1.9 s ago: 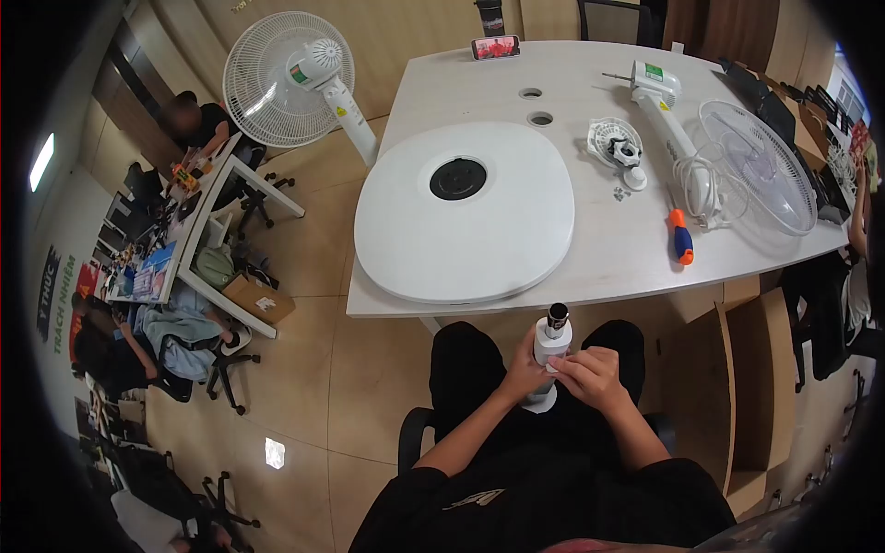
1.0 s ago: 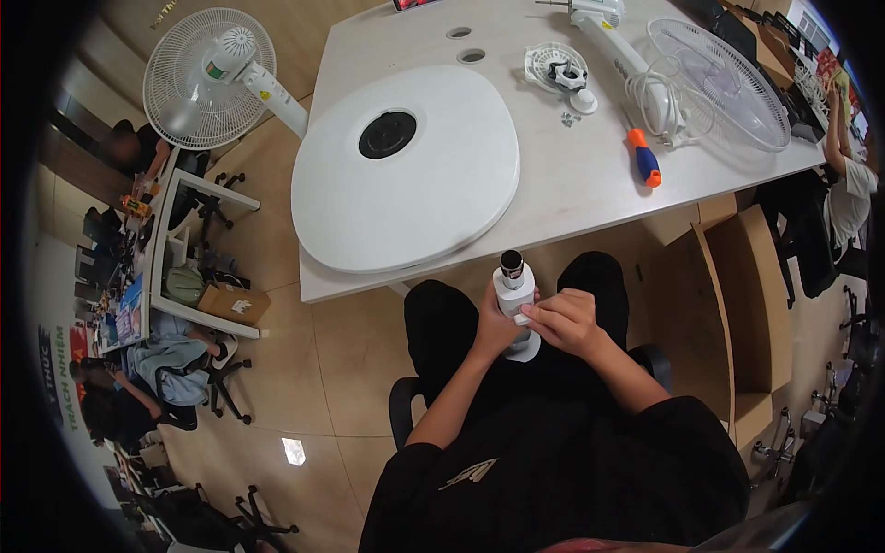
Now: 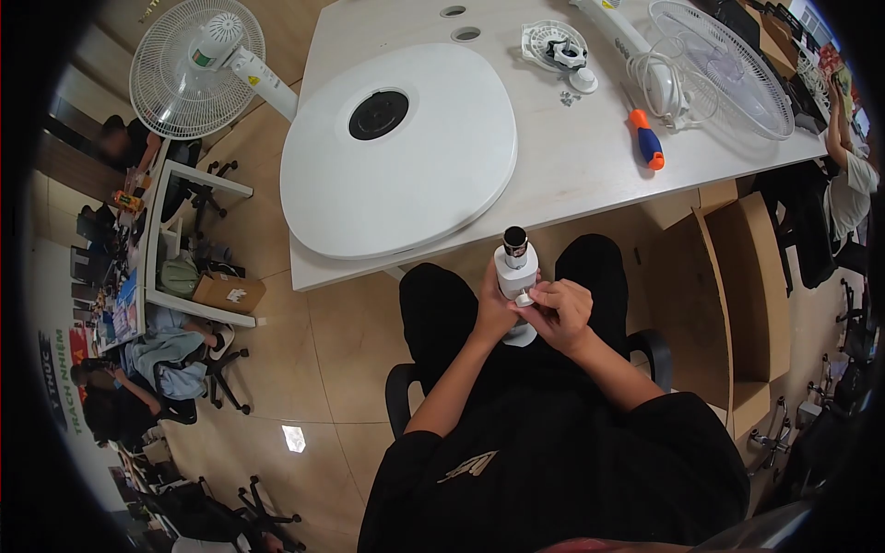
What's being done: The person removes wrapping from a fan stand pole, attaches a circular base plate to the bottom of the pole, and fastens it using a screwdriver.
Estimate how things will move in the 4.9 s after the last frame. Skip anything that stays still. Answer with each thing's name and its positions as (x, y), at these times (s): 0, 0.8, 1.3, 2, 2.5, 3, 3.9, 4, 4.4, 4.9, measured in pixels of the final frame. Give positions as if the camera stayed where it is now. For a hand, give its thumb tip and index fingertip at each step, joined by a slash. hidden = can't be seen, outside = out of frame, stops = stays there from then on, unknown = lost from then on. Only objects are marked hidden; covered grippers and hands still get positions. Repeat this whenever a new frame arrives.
white fan stand pole: (517, 283) (515, 286) (515, 286) (517, 289) (517, 287) (518, 292) (517, 290) (518, 293) (523, 303) (626, 296)
left hand: (540, 284)/(526, 265) (537, 289)/(528, 271) (542, 296)/(526, 272) (543, 298)/(522, 259) (543, 301)/(520, 261) (543, 302)/(523, 262) (544, 298)/(523, 264) (546, 298)/(531, 271) (544, 327)/(527, 300) (609, 342)/(591, 273)
right hand: (511, 309)/(532, 295) (536, 302)/(514, 300) (525, 309)/(517, 297) (531, 301)/(516, 300) (524, 310)/(519, 295) (535, 306)/(520, 304) (525, 310)/(527, 294) (526, 318)/(536, 290) (532, 347)/(546, 295) (561, 342)/(580, 300)

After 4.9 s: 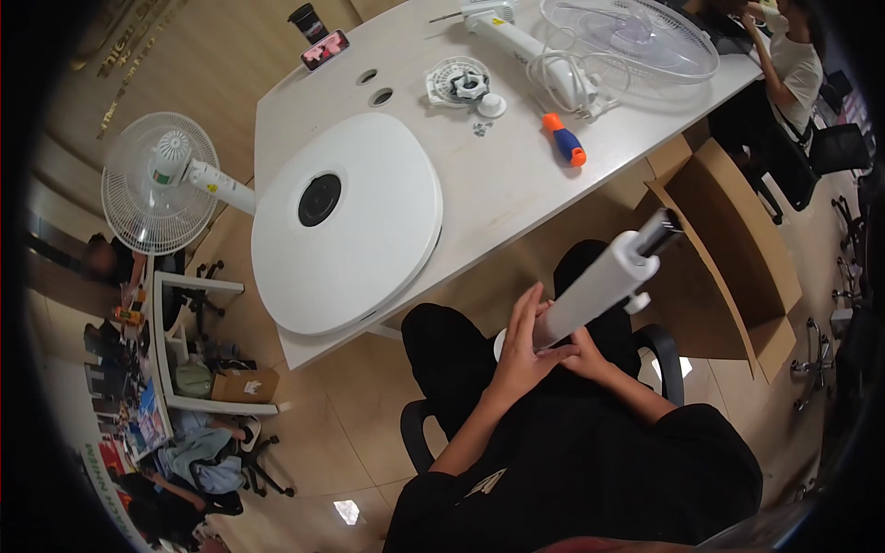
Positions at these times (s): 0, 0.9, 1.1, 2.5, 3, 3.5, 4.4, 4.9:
white fan stand pole: (588, 294) (614, 322) (597, 330) (499, 321) stops
dark star-shaped knob bolt: (465, 86) (465, 86) (465, 86) (465, 86) (460, 87) (456, 89) (434, 119) (436, 121)
white plastic ring nut: (473, 86) (473, 86) (473, 86) (469, 83) (438, 107) (427, 128) hidden hidden
left hand: (578, 345)/(540, 286) (575, 371)/(609, 346) (563, 330)/(586, 320) (482, 329)/(490, 314) stops
right hand: (544, 356)/(549, 312) (623, 305)/(597, 309) (616, 305)/(586, 311) (468, 99)/(468, 64) (439, 129)/(437, 96) (441, 112)/(438, 75) (434, 145)/(421, 91) (471, 68)/(486, 53)

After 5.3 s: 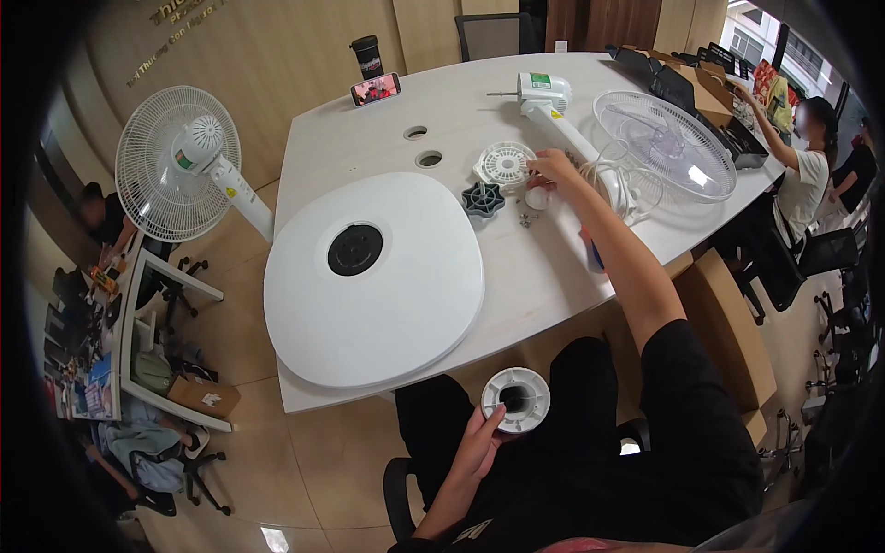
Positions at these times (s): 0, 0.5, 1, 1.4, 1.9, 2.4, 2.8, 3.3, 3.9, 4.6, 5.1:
white fan stand pole: (514, 401) (513, 399) (509, 398) (507, 399) (507, 398) (506, 398) (505, 399) (514, 403) (520, 408) (537, 403) (545, 399)
round metal plate with holes: hidden (500, 159) (500, 159) (494, 162) (498, 165) (495, 169) (495, 168) (541, 212) (535, 409) stops
white perforated motor cover: (507, 165) (518, 148) (503, 137) stops
left hand: (500, 406)/(502, 392) (499, 406)/(501, 392) (496, 405)/(497, 391) (492, 403)/(495, 390) (492, 405)/(494, 390) (490, 404)/(494, 391) (491, 403)/(494, 391) (506, 410)/(504, 394) (519, 414)/(513, 395) (533, 410)/(532, 390) (535, 411)/(539, 386)
right hand: (526, 163)/(535, 156) (530, 147)/(533, 147) (525, 152)/(537, 150) (481, 169)/(492, 149) (488, 185)/(500, 168) (487, 185)/(502, 157) (487, 183)/(502, 157) (538, 199)/(538, 178) (547, 405)/(546, 394) (550, 409)/(547, 398) (552, 416)/(543, 400)

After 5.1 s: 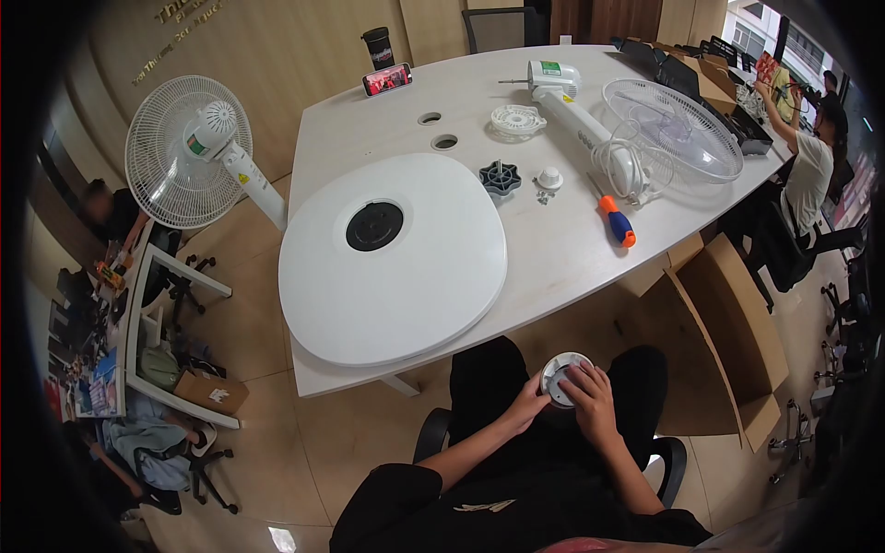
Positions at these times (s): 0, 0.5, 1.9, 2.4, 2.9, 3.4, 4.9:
white fan stand pole: (566, 380) (558, 381) (553, 379) (553, 380) (554, 380) (549, 377) (546, 372)
round metal plate with holes: (564, 384) (559, 383) (552, 381) (553, 382) (555, 380) (550, 377) (547, 370)
left hand: (556, 393)/(560, 367) (542, 381)/(553, 370) (545, 382)/(548, 368) (544, 380)/(548, 370) (543, 378)/(549, 370) (537, 373)/(544, 364) (532, 372)/(539, 362)
right hand: (575, 395)/(566, 379) (575, 389)/(562, 375) (556, 406)/(556, 378) (552, 404)/(556, 375) (548, 399)/(561, 376) (548, 400)/(557, 373) (547, 389)/(561, 368)

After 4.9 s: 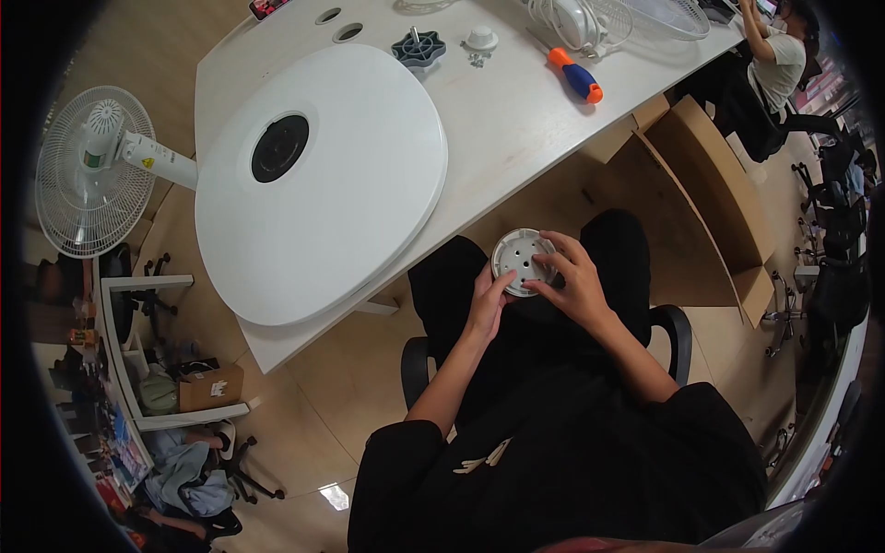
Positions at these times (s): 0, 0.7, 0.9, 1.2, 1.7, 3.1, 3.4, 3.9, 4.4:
left hand: (509, 266)/(513, 252) (509, 263)/(515, 255) (515, 265)/(518, 256) (525, 273)/(520, 256) (518, 267)/(519, 257) (500, 261)/(516, 256) stops
right hand: (530, 284)/(541, 257) (534, 276)/(543, 235) (533, 277)/(542, 240) (536, 277)/(543, 240) (535, 276)/(539, 242) (553, 258)/(540, 239) (553, 258)/(540, 238) (557, 267)/(540, 239) (554, 256)/(541, 237)

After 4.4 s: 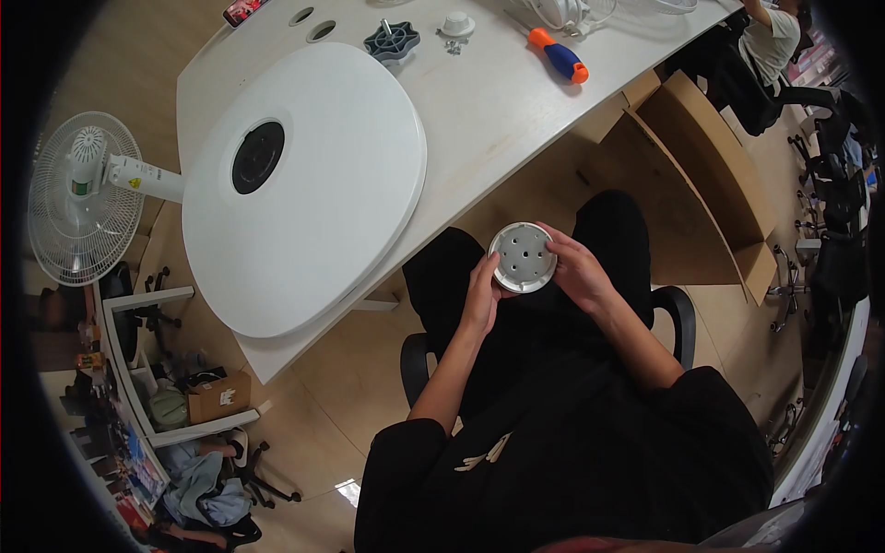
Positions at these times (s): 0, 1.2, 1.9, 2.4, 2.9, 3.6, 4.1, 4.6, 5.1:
right hand: (548, 244)/(533, 225) (524, 286)/(531, 239) (527, 284)/(535, 239) (523, 285)/(534, 241) (525, 284)/(532, 237) (537, 283)/(543, 237) (535, 289)/(521, 245) stops

